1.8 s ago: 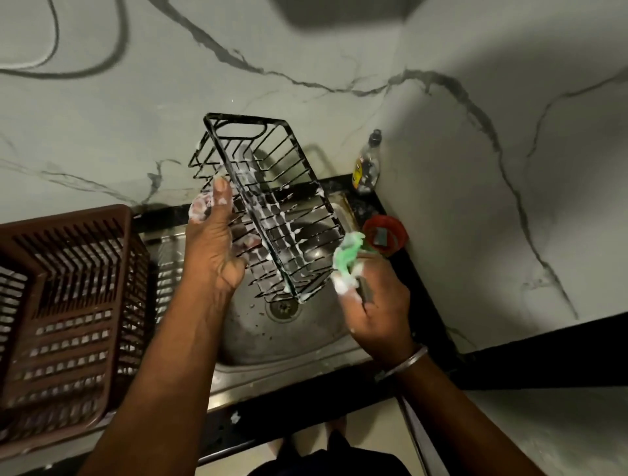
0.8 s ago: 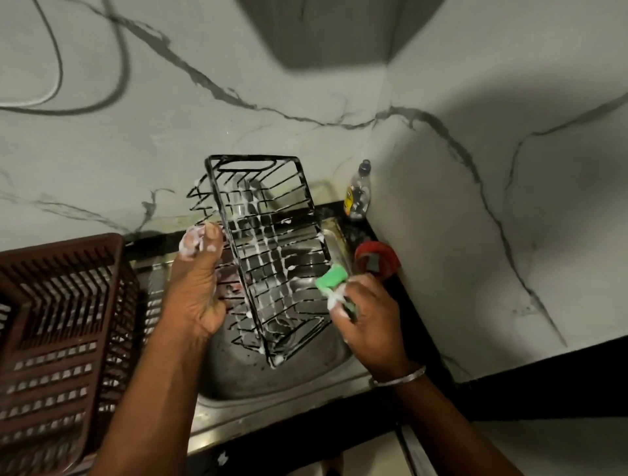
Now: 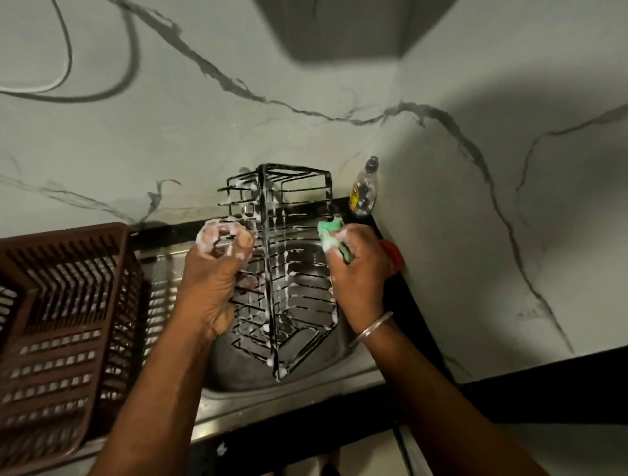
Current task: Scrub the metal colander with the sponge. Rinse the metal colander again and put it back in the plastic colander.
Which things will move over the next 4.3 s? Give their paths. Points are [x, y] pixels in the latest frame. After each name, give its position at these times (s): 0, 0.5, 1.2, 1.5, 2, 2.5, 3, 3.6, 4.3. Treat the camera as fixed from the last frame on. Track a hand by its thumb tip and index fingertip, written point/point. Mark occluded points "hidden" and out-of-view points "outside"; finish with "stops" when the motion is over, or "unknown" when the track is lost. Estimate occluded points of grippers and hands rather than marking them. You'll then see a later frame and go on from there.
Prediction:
black metal wire basket: [281, 267] [279, 276] [276, 286] [275, 288] [271, 291] [276, 298] [275, 305] [290, 288] [269, 287]
green sponge: [332, 236] [329, 225] [341, 190] [319, 193] [306, 192] [308, 237] [373, 253] [373, 249] [376, 257]
left hand: [249, 227]/[240, 225] [267, 238]/[249, 235] [266, 253]/[251, 234] [271, 251]/[254, 238] [274, 253]/[257, 245] [283, 263]/[264, 261] [287, 269]/[267, 269] [299, 253]/[280, 253] [277, 252]/[258, 259]
right hand: [335, 246]/[337, 248] [324, 231]/[330, 241] [347, 203]/[348, 193] [327, 204]/[325, 198] [311, 203]/[311, 205] [322, 251]/[319, 251] [379, 262]/[376, 245] [375, 254]/[376, 246] [287, 213]/[285, 210]

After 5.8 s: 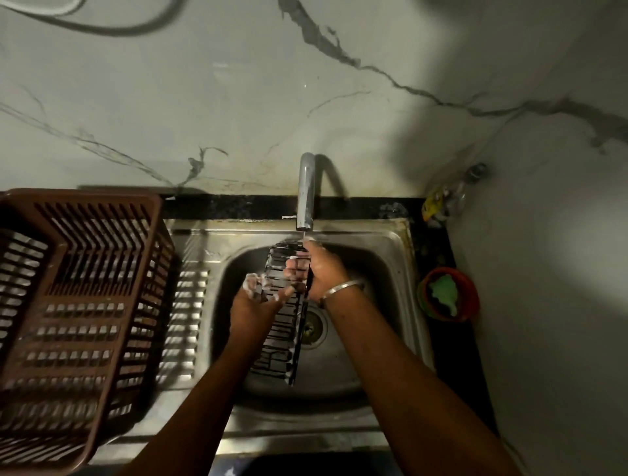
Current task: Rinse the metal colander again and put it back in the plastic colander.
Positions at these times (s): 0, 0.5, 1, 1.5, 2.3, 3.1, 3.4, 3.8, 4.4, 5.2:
black metal wire basket: [284, 312] [289, 298] [304, 272] [312, 275] [307, 292] [316, 290] [315, 293] [314, 272] [317, 274] [320, 268]
left hand: [292, 293]/[278, 285] [281, 247]/[263, 289] [302, 244]/[295, 251] [306, 239]/[301, 249] [303, 233]/[309, 244] [319, 234]/[324, 252] [319, 245]/[319, 255] [306, 251]/[310, 261] [313, 249]/[314, 258] [312, 239]/[304, 246]
right hand: [301, 240]/[292, 256] [307, 244]/[299, 258] [311, 237]/[318, 261] [319, 225]/[334, 249] [311, 226]/[318, 249] [320, 220]/[327, 247] [313, 229]/[329, 251] [311, 238]/[333, 250] [321, 234]/[347, 247] [315, 228]/[346, 250]

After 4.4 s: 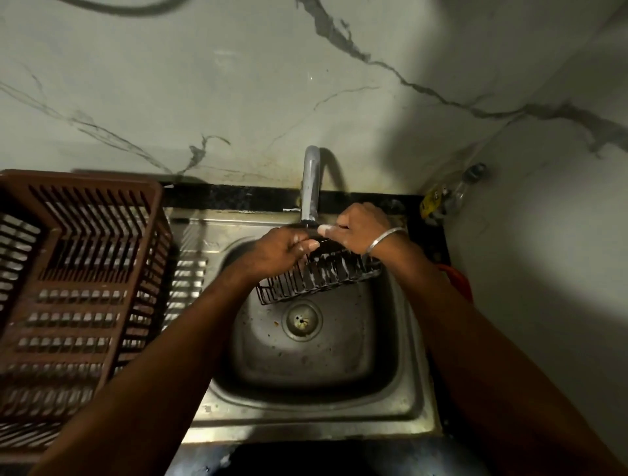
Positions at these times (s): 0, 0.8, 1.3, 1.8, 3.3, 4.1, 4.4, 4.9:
black metal wire basket: [318, 267] [320, 261] [318, 273] [315, 283] [292, 279] [290, 273] [305, 273] [303, 271]
left hand: [315, 242]/[316, 251] [314, 232]/[306, 239] [322, 226]/[319, 235] [325, 215]/[320, 243] [293, 223]/[295, 235] [284, 230]/[297, 236] [283, 229]/[300, 235] [286, 224]/[306, 227]
right hand: [322, 227]/[348, 241] [317, 222]/[347, 244] [321, 214]/[330, 248] [320, 222]/[313, 246] [299, 222]/[307, 218] [301, 224]/[304, 231] [291, 246]/[296, 238] [298, 244]/[298, 229]

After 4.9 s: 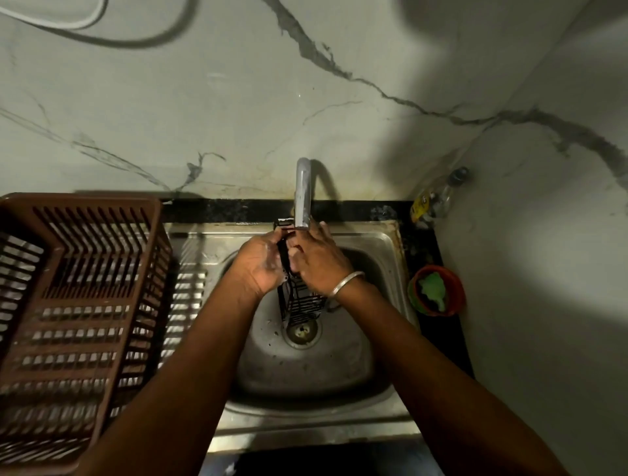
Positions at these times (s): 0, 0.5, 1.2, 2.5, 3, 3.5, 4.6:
black metal wire basket: [300, 277] [303, 283] [303, 271] [297, 273] [311, 281] [312, 266] [297, 252]
left hand: [281, 233]/[301, 235] [288, 230]/[310, 231] [296, 243]/[309, 236] [288, 229]/[311, 222] [267, 232]/[292, 231] [264, 235]/[291, 227] [272, 237]/[289, 233]
right hand: [294, 250]/[294, 237] [299, 268]/[295, 243] [298, 252]/[293, 250] [287, 229]/[284, 222] [287, 250]/[292, 225] [287, 254]/[282, 226] [295, 262]/[286, 238]

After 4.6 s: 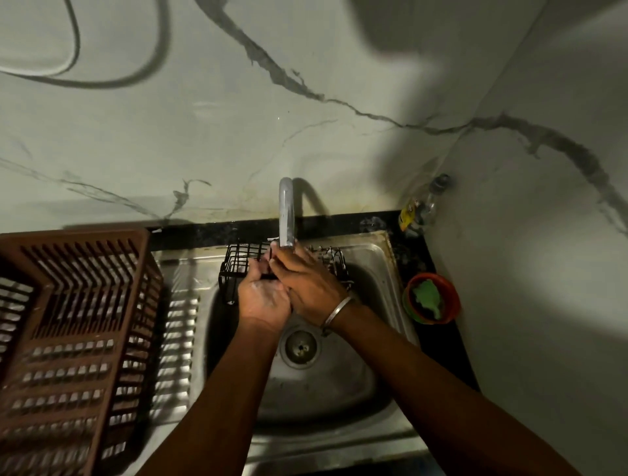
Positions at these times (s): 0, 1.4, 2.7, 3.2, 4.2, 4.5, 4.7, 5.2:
black metal wire basket: [286, 271] [258, 271] [245, 275] [265, 289] [300, 298] [306, 297] [307, 300] [307, 303]
left hand: [260, 258]/[276, 253] [264, 255]/[274, 249] [292, 263]/[278, 242] [302, 259]/[287, 244] [281, 249]/[297, 244] [274, 248]/[301, 242] [266, 248]/[301, 242] [273, 246]/[297, 240]
right hand: [284, 281]/[274, 257] [279, 262]/[275, 239] [295, 242]/[291, 234] [304, 230]/[295, 241] [283, 241]/[282, 246] [281, 245]/[286, 247] [283, 254]/[284, 251] [282, 251]/[283, 254]

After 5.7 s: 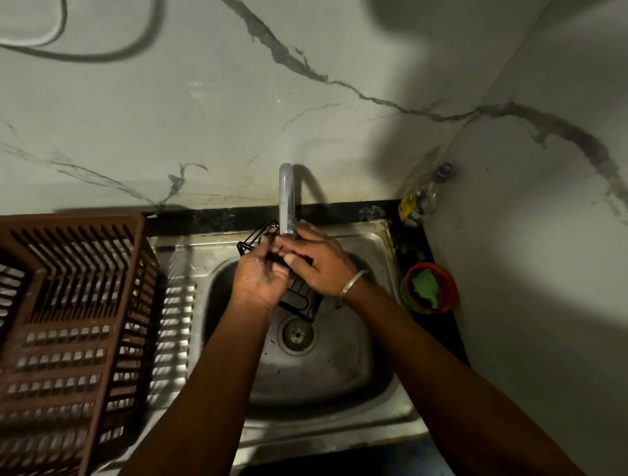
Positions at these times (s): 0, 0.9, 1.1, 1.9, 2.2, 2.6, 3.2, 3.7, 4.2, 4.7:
black metal wire basket: [286, 273] [279, 273] [278, 273] [295, 280] [301, 283] [313, 289] [314, 274] [317, 274] [315, 274] [302, 269]
left hand: [274, 241]/[280, 236] [255, 236]/[255, 229] [269, 232]/[261, 228] [279, 245]/[293, 258] [281, 254]/[281, 278] [291, 259]/[264, 245] [284, 273]/[272, 250] [284, 277]/[272, 247] [284, 281]/[277, 261] [268, 287]/[263, 263]
right hand: [288, 254]/[278, 237] [268, 239]/[276, 216] [279, 228]/[283, 211] [286, 244]/[287, 241] [278, 239]/[296, 245] [277, 243]/[309, 242] [279, 272]/[283, 239] [265, 277]/[275, 239] [271, 289]/[284, 248] [261, 287]/[280, 245]

